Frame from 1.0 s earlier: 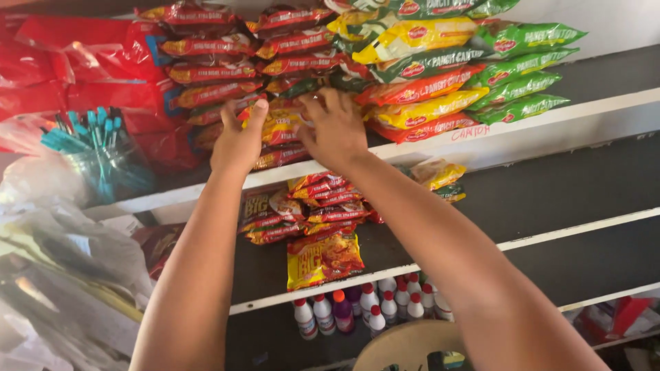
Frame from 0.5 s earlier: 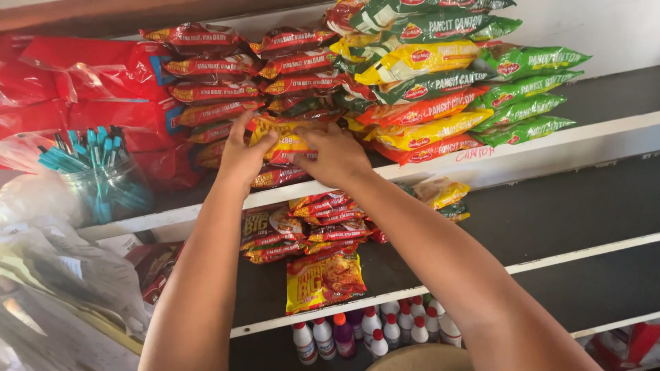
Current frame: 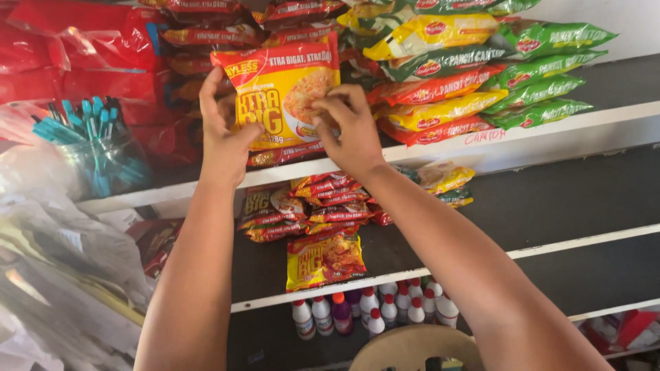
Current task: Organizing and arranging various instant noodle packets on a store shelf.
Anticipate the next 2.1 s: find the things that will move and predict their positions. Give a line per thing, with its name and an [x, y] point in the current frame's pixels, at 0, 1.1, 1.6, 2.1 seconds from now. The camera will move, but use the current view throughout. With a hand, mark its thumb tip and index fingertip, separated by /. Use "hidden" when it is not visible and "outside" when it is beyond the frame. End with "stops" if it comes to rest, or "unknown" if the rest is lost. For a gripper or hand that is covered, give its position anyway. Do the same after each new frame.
yellow and red Xtra Big noodle packet: [280, 94] [322, 214] [335, 243] [329, 249]
left hand: [261, 129]/[217, 69] [263, 227]/[272, 221] [292, 241]/[290, 243] [299, 241]/[296, 239]
right hand: [315, 122]/[312, 107] [353, 229]/[367, 200] [362, 238]/[365, 225] [363, 241]/[358, 231]

